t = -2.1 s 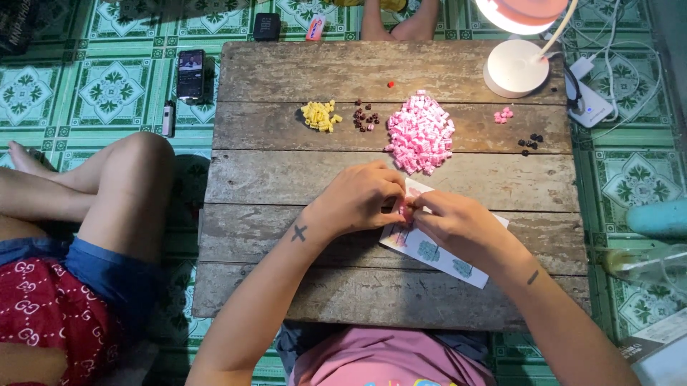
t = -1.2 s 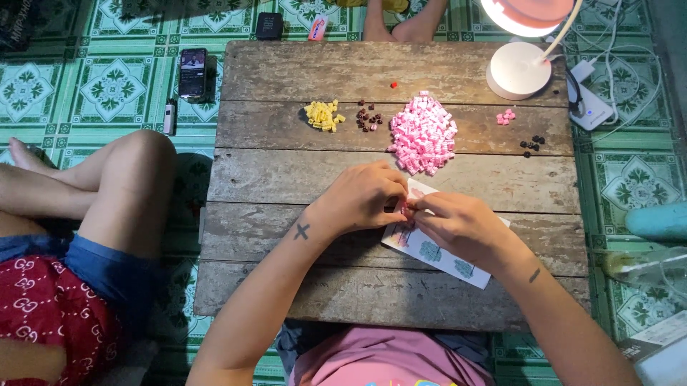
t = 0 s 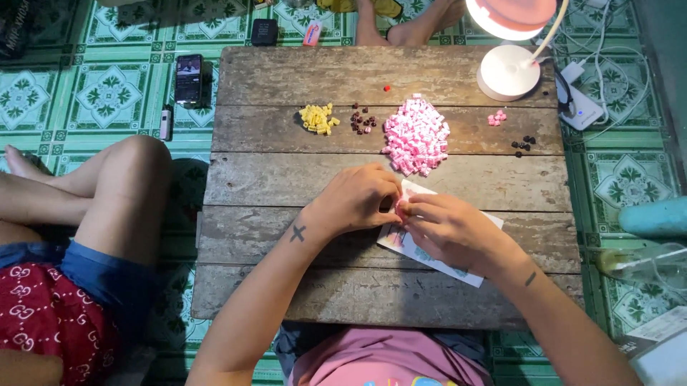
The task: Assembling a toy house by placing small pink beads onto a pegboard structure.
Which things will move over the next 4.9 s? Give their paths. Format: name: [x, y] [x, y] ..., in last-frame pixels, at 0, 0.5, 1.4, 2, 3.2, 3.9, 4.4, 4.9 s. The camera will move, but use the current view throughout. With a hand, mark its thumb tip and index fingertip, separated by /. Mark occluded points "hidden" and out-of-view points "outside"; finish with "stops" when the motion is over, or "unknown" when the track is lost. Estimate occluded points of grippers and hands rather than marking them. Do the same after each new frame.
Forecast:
pink block assembly: [401, 209] [401, 209] [414, 186] [423, 179] [422, 180] [413, 198] stops
left hand: [397, 224]/[391, 207] [396, 225]/[390, 208] [410, 204]/[420, 171] [418, 185]/[423, 170] [419, 178]/[422, 163] [396, 200]/[397, 200] [403, 200]/[397, 203] [402, 199]/[397, 201]
right hand: [402, 227]/[402, 222] [406, 226]/[409, 223] [420, 198]/[417, 175] [425, 190]/[420, 174] [439, 176]/[429, 165] [427, 213]/[418, 198] [430, 212]/[418, 201] [431, 206]/[421, 199]

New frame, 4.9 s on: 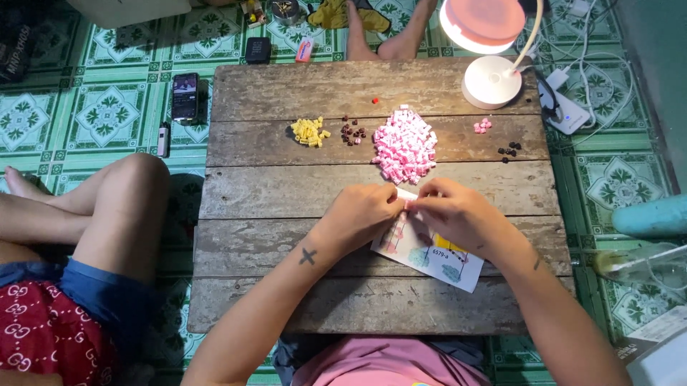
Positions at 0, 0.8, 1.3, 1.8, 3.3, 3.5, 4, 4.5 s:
pink block assembly: [407, 206] [396, 222] [393, 222] [392, 219] [389, 215] [389, 216] [392, 204] [390, 203]
left hand: [393, 207]/[388, 210] [383, 225]/[381, 224] [378, 224]/[376, 220] [381, 220]/[373, 219] [376, 213]/[383, 202] [376, 216]/[374, 209] [386, 201]/[395, 188] [390, 196]/[395, 181]
right hand: [421, 213]/[412, 206] [422, 189]/[419, 182] [425, 189]/[418, 182] [411, 218]/[406, 210] [419, 182]/[410, 175] [419, 178]/[412, 175] [411, 189]/[403, 180] [412, 199]/[406, 184]

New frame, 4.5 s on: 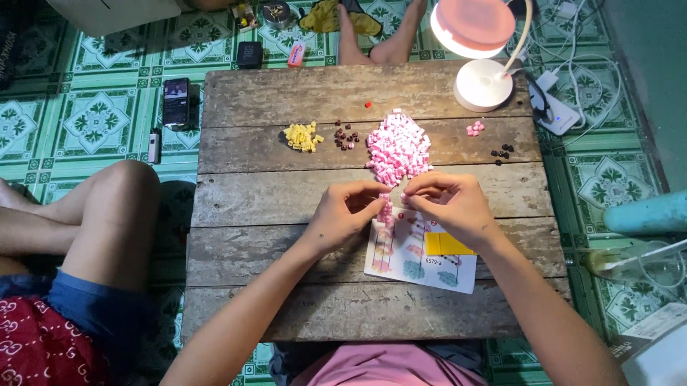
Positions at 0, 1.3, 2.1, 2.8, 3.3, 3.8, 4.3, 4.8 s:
pink block assembly: [385, 208] [390, 211] [390, 212] [389, 223] [389, 223] [389, 223] [388, 225] [385, 203]
left hand: [385, 202]/[390, 187] [391, 214]/[397, 200] [390, 214]/[396, 200] [406, 195]/[392, 172] unknown
right hand: [408, 204]/[401, 190] [400, 214]/[394, 199] [397, 214]/[392, 200] [389, 182]/[396, 183] [412, 189]/[407, 180] [413, 202]/[406, 189] [410, 211]/[401, 196] [403, 207]/[396, 190]

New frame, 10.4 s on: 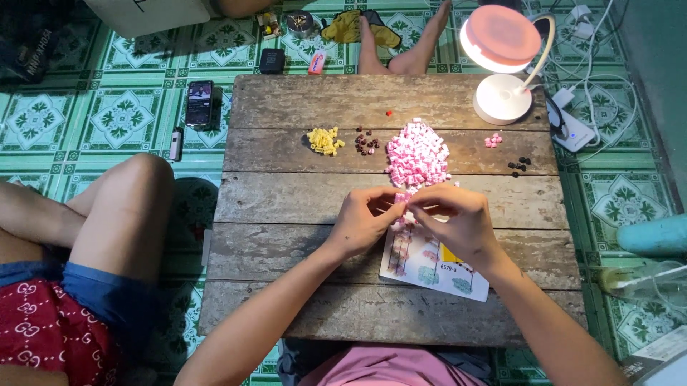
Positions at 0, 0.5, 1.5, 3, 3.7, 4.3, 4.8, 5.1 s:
pink block assembly: [403, 200] [404, 203] [403, 207] [402, 206] [403, 217] [403, 226] stops
left hand: [409, 205]/[409, 194] [410, 210]/[411, 192] [409, 214]/[411, 197] [405, 213]/[414, 193] [401, 238]/[404, 225] stops
right hand: [411, 213]/[407, 202] [411, 209]/[412, 190] [410, 213]/[414, 189] [432, 201]/[428, 193] [435, 217]/[426, 202] [412, 242]/[407, 233] stops

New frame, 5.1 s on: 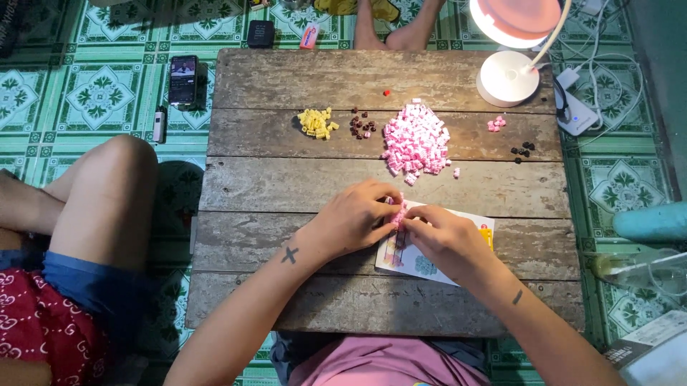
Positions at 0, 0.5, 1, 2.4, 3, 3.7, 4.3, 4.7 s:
left hand: [394, 227]/[398, 214] [394, 227]/[396, 215] [393, 226]/[386, 213] [392, 227]/[389, 209] [400, 230]/[397, 218] [389, 188]/[389, 183] [394, 178]/[396, 176] [415, 166]/[423, 163]
right hand: [410, 234]/[402, 221] [410, 234]/[402, 225] [422, 184]/[410, 176] [434, 177]/[427, 164] [431, 189]/[423, 176] [421, 199]/[411, 185] [421, 188]/[413, 175] [426, 174]/[424, 160]

